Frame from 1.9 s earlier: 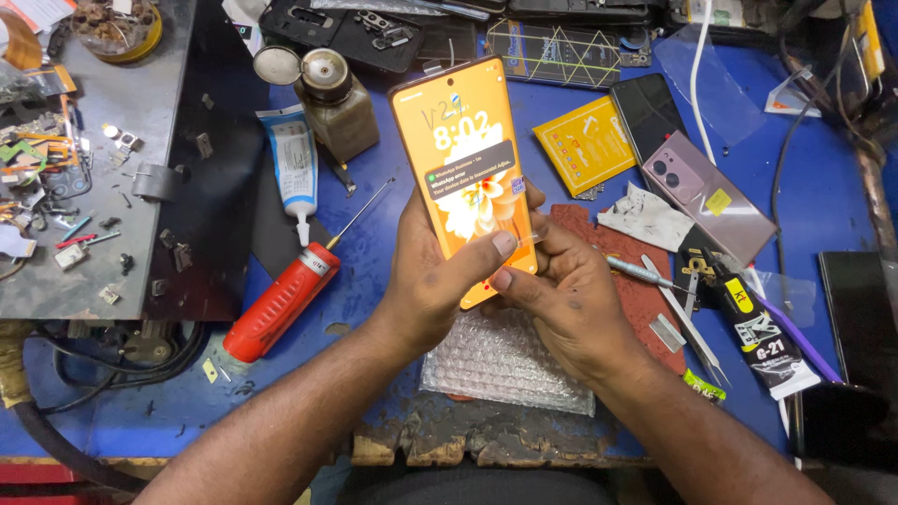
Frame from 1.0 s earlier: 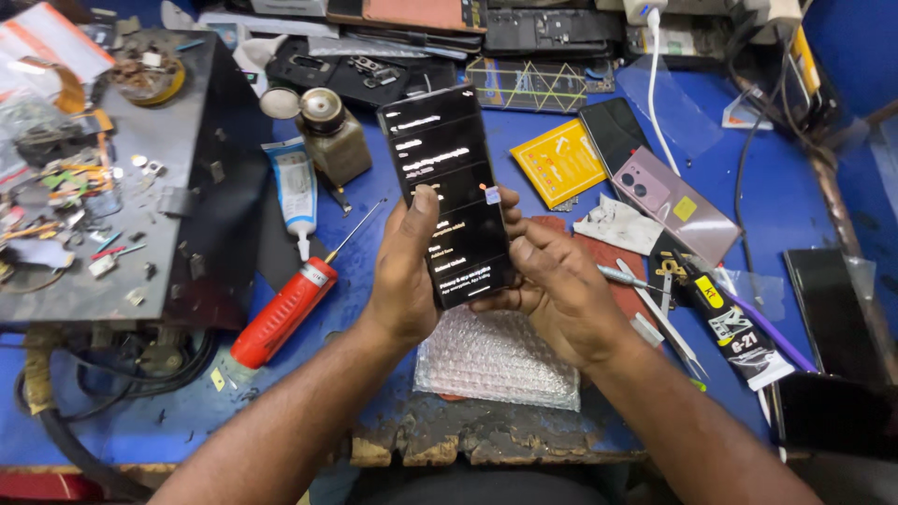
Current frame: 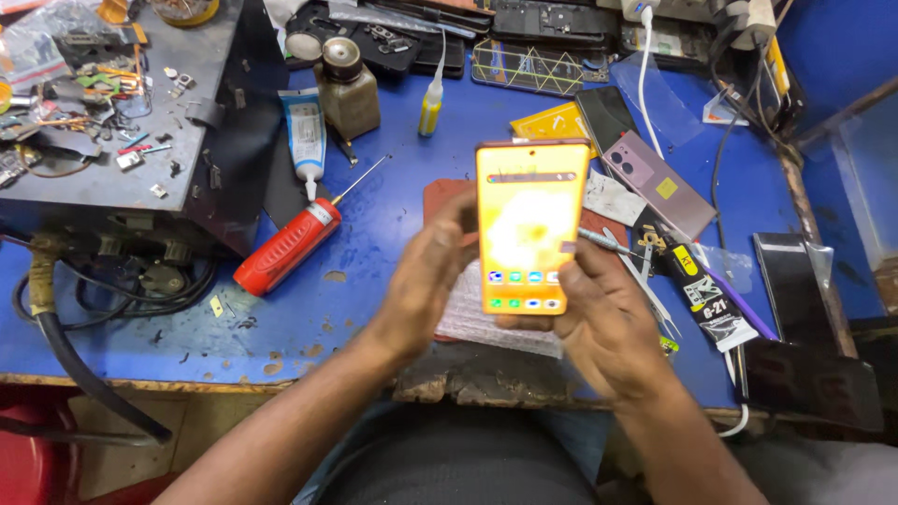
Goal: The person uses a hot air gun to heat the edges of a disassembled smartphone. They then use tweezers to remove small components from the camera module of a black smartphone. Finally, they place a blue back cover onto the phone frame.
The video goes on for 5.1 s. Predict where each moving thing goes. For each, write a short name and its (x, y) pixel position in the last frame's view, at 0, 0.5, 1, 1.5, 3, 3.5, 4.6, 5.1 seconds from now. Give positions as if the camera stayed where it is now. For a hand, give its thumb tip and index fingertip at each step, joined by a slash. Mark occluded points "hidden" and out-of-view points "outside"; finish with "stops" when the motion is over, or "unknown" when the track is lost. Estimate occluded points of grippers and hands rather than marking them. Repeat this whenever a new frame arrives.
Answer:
smartphone with exposed battery: (530, 227) (492, 280) (487, 269) (484, 276) (460, 282) (462, 281) (490, 293) (487, 295)
red electric glue remover tool: (288, 245) (288, 245) (288, 245) (288, 245) (548, 291) (552, 285) (659, 295) (686, 302)
left hand: (445, 229)/(500, 195) (397, 255)/(399, 214) (431, 290)/(432, 250) (409, 288)/(406, 245) (436, 325)/(401, 216) (435, 325)/(401, 217) (435, 344)/(408, 236) (430, 350)/(402, 235)
right hand: (572, 265)/(537, 237) (522, 326)/(500, 279) (536, 329)/(528, 282) (595, 236)/(595, 218) (543, 322)/(541, 264) (555, 313)/(544, 260) (666, 341)/(652, 283) (697, 348)/(684, 292)

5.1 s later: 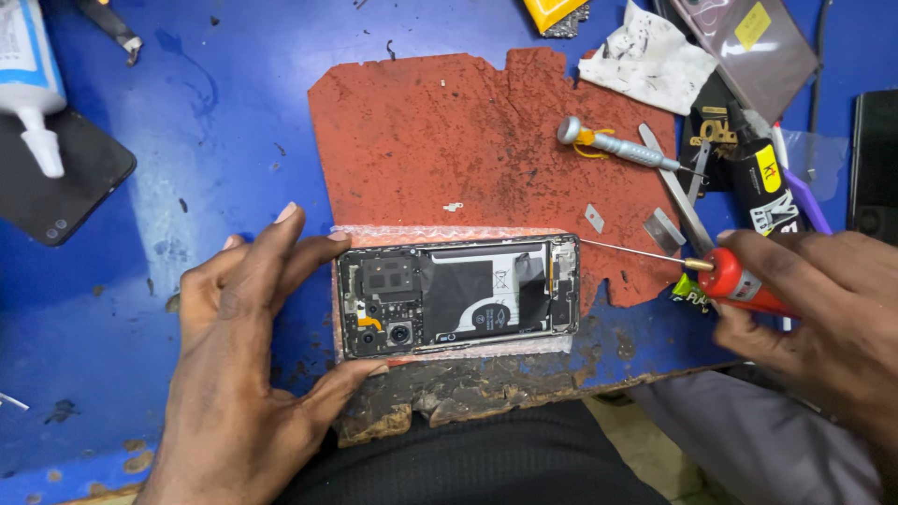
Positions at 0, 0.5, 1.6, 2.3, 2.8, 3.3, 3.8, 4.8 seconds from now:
smartphone with exposed battery: (459, 296) (460, 296) (457, 288) (459, 285) (463, 287) (461, 289) (455, 298) (443, 311)
red electric glue remover tool: (751, 285) (750, 296) (737, 315) (724, 347) (709, 345) (685, 347) (606, 364) (510, 397)
left hand: (373, 374)/(286, 213) (377, 373)/(290, 213) (371, 362)/(285, 205) (377, 355)/(289, 199) (377, 355)/(292, 192) (381, 360)/(292, 201) (378, 367)/(290, 209) (384, 379)/(304, 240)
right hand: (723, 309)/(733, 240) (706, 313)/(725, 240) (698, 320)/(718, 275) (694, 349)/(701, 307) (687, 346)/(694, 302) (668, 344)/(671, 304) (597, 364)/(604, 311) (530, 382)/(526, 322)

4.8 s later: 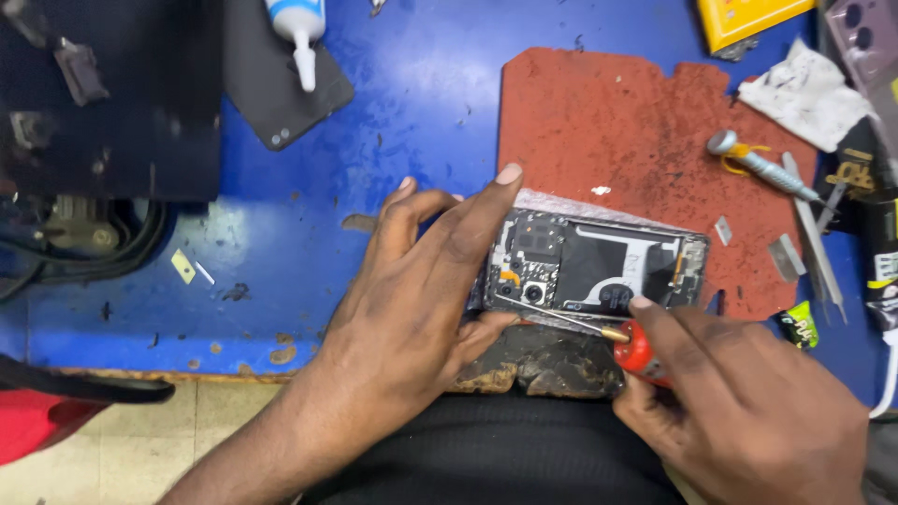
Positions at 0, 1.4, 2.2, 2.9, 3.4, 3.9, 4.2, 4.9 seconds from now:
smartphone with exposed battery: (592, 269) (626, 281) (625, 279) (619, 270) (619, 264) (632, 270) (643, 266) (658, 275)
red electric glue remover tool: (650, 355) outside stops
silver precision screwdriver: (765, 168) (783, 173) outside (728, 349) (698, 337) (782, 330) (827, 199) (809, 198)
mauve back cover with blue inner film: (867, 63) (867, 63) (867, 63) (867, 63) (867, 63) (867, 63) (867, 63) outside
left hand: (513, 327)/(507, 174) (522, 328)/(535, 187) (445, 247)/(458, 204) (483, 269)/(499, 243) (562, 326)/(571, 254) (560, 339)/(562, 263) (553, 308)/(562, 253) (548, 292)/(571, 248)
right hand: (638, 372)/(650, 309) (884, 206)/(893, 190) outside (651, 353)/(691, 245) (643, 348)/(670, 229) (700, 309)/(753, 230) (820, 209)/(845, 181) outside

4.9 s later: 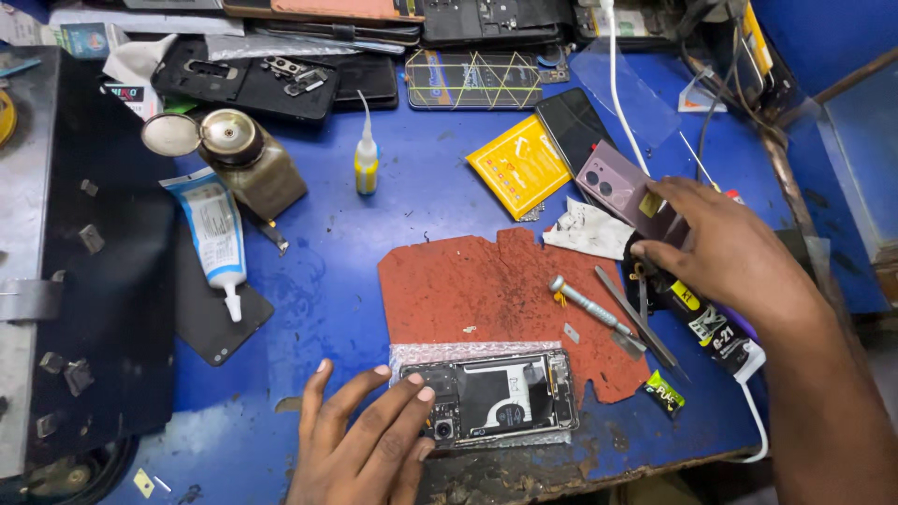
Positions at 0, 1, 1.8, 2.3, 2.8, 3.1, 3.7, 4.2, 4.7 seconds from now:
smartphone with exposed battery: (487, 398) (497, 397) hidden hidden (419, 465) stops
mauve back cover with blue inner film: (634, 199) (646, 210) (488, 346) (490, 346) (450, 319) (446, 313) (417, 320) (366, 311) (375, 316)
left hand: (425, 437)/(425, 396) (420, 425)/(421, 383) (474, 372)/(478, 331) (474, 376)/(478, 334) (429, 342)/(433, 299) (422, 329)/(423, 278) (464, 436)/(387, 266) (417, 411)/(331, 259) (420, 413)/(337, 262)
right hand: (643, 245)/(655, 182) (667, 250)/(645, 204) (526, 401)/(512, 318) (526, 404)/(510, 323) (533, 393)/(499, 330) (550, 376)/(496, 331) (489, 408)/(483, 383) (541, 401)/(726, 309) (536, 399)/(671, 296)

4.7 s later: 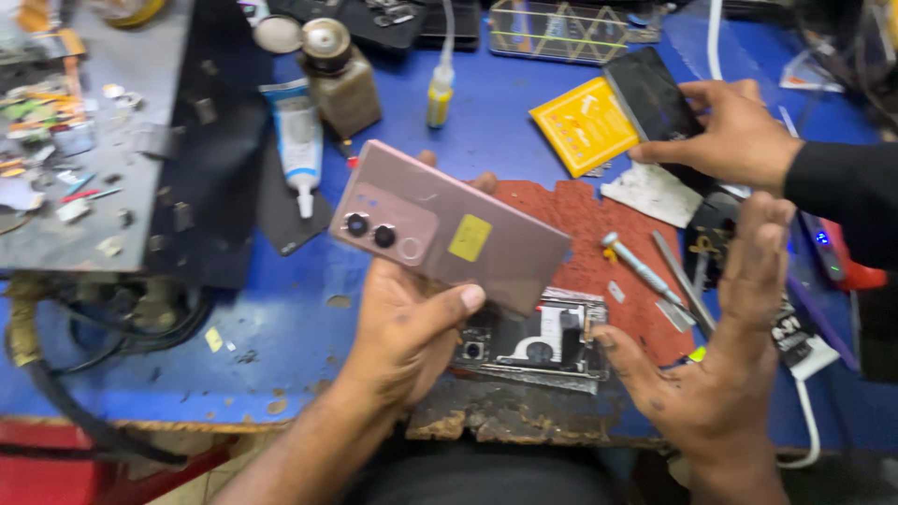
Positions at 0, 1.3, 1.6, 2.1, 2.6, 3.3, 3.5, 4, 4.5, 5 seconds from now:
mauve back cover with blue inner film: (452, 231) (485, 258) (489, 258) (487, 259) (545, 232) (502, 276) (469, 261) (354, 240) (549, 282) (622, 251)
left hand: (483, 299)/(430, 163) (502, 325)/(497, 211) (502, 326)/(501, 215) (503, 327)/(499, 212) (498, 318)/(450, 182) (484, 273)/(495, 243) (448, 261)/(453, 234) (362, 216)/(344, 195) (522, 269)/(522, 213) (336, 257)/(386, 197)
right hand: (595, 332)/(768, 226) (619, 273)/(603, 265) (640, 257)/(627, 250) (631, 267)/(620, 259) (585, 297)/(607, 251) (560, 335)/(549, 294) (575, 358)/(570, 306) (689, 335)/(684, 321) (594, 319)/(614, 238) (661, 293)/(700, 224)

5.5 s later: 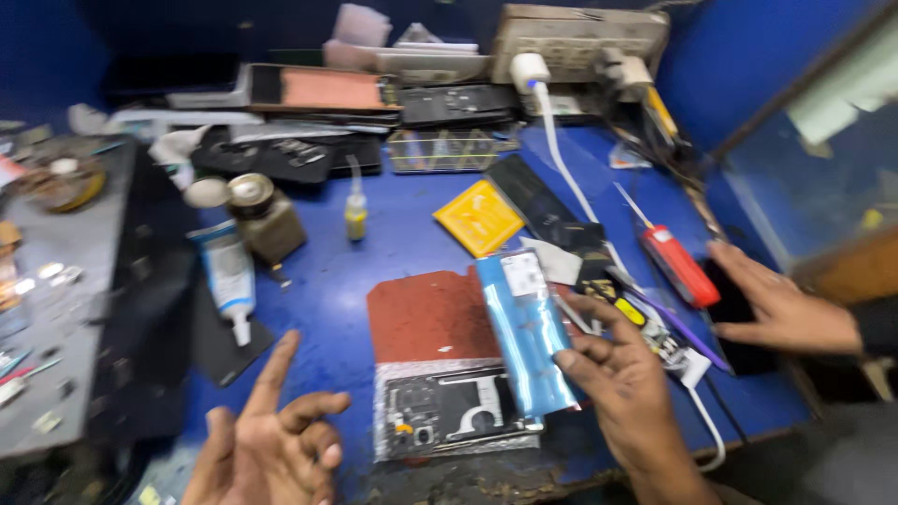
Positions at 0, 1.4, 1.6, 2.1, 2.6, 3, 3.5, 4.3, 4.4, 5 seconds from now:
mauve back cover with blue inner film: (528, 332) (492, 286) (505, 281) (472, 286) stops
black smartphone: (744, 320) (744, 320) (744, 320) (668, 294) (667, 280) (592, 370) (615, 343) (694, 335) (674, 337) (429, 414)
pink back cover with copper-coloured inside: hidden (681, 339) (681, 339) (657, 288) (651, 271) (561, 344) (522, 316) (568, 227) stops
left hand: (206, 409)/(289, 340) (267, 445)/(284, 384) (263, 448)/(285, 388) (299, 445)/(309, 384) (415, 414)/(414, 352) (540, 340)/(544, 285) (520, 313)/(552, 308) (526, 238)/(530, 220) (512, 257)/(524, 246) (393, 369)/(408, 323)
right hand: (563, 361)/(573, 306) (520, 323)/(523, 275) (529, 327)/(539, 274) (644, 331)/(647, 267) (635, 309)/(640, 233) (550, 352)/(560, 249) (619, 319)/(626, 230) (727, 385)/(783, 305) (703, 392)/(762, 316) (546, 411)/(566, 370)

